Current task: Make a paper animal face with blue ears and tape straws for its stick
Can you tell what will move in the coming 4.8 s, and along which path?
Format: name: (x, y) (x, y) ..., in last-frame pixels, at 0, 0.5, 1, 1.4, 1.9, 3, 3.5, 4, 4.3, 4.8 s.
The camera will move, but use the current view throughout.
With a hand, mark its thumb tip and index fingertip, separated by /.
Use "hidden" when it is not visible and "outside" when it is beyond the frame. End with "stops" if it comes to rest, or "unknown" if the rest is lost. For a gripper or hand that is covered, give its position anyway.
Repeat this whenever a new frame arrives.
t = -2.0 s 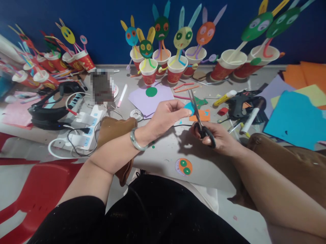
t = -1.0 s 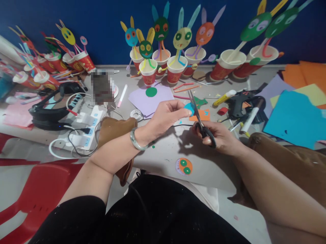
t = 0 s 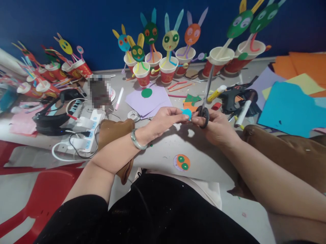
black-handled scissors: (205, 103) (205, 104) (203, 104) (205, 104) (212, 101) (204, 105) (204, 119) (206, 109) (196, 108) (200, 107)
small blue paper cutout: (187, 113) (189, 114) (188, 114) (190, 114) (193, 116) (189, 117) (186, 111) (191, 114) (186, 114) (183, 106)
left hand: (199, 115)/(183, 120) (202, 117)/(185, 121) (200, 116)/(185, 121) (190, 97)/(184, 117) (201, 117)/(191, 122) (196, 122)/(184, 123) (190, 113)/(183, 116) (199, 119)/(186, 118) (198, 120)/(185, 117) (191, 105)/(180, 109)
right hand: (187, 119)/(194, 120) (188, 118)/(196, 121) (186, 120)/(194, 121) (188, 118)/(197, 120) (193, 115)/(197, 115) (189, 114)/(198, 118) (202, 122)/(213, 125) (183, 121)/(199, 124) (179, 119)/(195, 122) (183, 122)/(192, 121)

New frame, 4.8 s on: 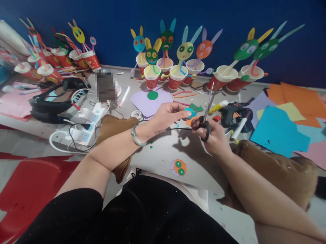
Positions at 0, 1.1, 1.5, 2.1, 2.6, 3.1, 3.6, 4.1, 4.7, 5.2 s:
black-handled scissors: (205, 117) (191, 124) (201, 119) (209, 118) (210, 118) (209, 121) (206, 122) (196, 123) (188, 125) (188, 125)
small blue paper cutout: (190, 113) (188, 110) (188, 112) (195, 121) (195, 123) (196, 132) (196, 137) (184, 108) (184, 113) (184, 112)
left hand: (199, 113)/(186, 116) (196, 108)/(183, 113) (200, 111)/(185, 115) (205, 122)/(194, 121) (205, 125)/(194, 124) (201, 135)/(203, 132) (204, 139)/(197, 137) (190, 108)/(179, 112) (184, 113)/(178, 116) (185, 113)/(177, 115)
right hand: (188, 127)/(195, 128) (179, 136)/(188, 139) (189, 127)/(191, 135) (189, 129)/(195, 129) (190, 127)/(198, 130) (196, 134)/(197, 137) (196, 137)/(196, 138) (181, 137)/(190, 135) (179, 139)/(187, 141) (179, 138)/(189, 141)

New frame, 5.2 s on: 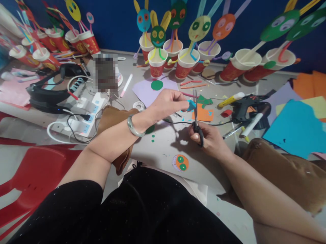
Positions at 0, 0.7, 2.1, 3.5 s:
black-handled scissors: (196, 120) (210, 115) (201, 124) (201, 124)
small blue paper cutout: (192, 105) (191, 103) (189, 136) (181, 140)
left hand: (193, 106)/(183, 108) (194, 103)/(185, 107) (184, 135)/(180, 138) (178, 138)/(177, 139)
right hand: (184, 133)/(194, 137) (205, 123)/(197, 133) (181, 137)/(194, 143) (185, 157)/(185, 157)

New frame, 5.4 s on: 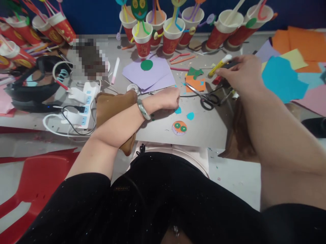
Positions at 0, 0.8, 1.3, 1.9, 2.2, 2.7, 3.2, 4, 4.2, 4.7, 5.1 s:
yellow glue pen: (218, 66) (194, 107) (185, 110) (181, 109) (184, 108) (183, 110) (184, 109) (185, 106) (191, 103) (205, 110) (185, 106)
right hand: (213, 72)/(224, 66) (191, 111)/(189, 109) (184, 114)/(183, 113) (181, 115)/(181, 112) (183, 114)/(184, 111) (182, 114)/(185, 112) (182, 115)/(184, 112) (185, 112)/(186, 109) (191, 111)/(192, 108) (204, 116)/(204, 113) (185, 112)/(183, 108)

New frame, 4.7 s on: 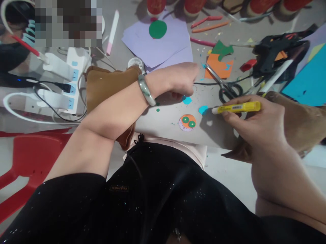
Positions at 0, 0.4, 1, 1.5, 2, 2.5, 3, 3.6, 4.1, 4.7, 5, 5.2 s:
small blue paper cutout: (203, 109) (203, 109) (203, 109) (203, 109) (203, 109) (203, 109) (203, 109) (209, 104) (206, 103) (206, 99) (206, 97) (206, 96)
yellow glue pen: (237, 108) (206, 98) (213, 94) (209, 95) (207, 95) (204, 98) (248, 114) (244, 121) (241, 105) (230, 99) (221, 99) (218, 98)
left hand: (185, 96)/(182, 100) (185, 100)/(187, 100) (183, 100)/(185, 102) (190, 103)/(191, 98) (182, 101)/(187, 97) unknown
right hand: (222, 111)/(222, 106) (197, 103)/(196, 97) (200, 101)/(201, 97) (199, 101)/(199, 97) (198, 101)/(198, 96) (195, 103)/(195, 98) (228, 114)/(229, 116) (227, 123)/(228, 119) (225, 107)/(228, 102) (216, 102)/(218, 99) (209, 102)/(212, 100) (207, 102)/(210, 100)

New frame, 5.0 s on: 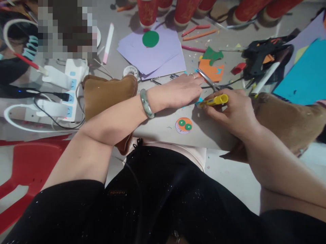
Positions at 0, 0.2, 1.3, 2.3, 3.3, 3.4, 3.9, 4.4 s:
yellow glue pen: (214, 102) (212, 101) (220, 99) (219, 99) (219, 101) (220, 99) (221, 99) (217, 97)

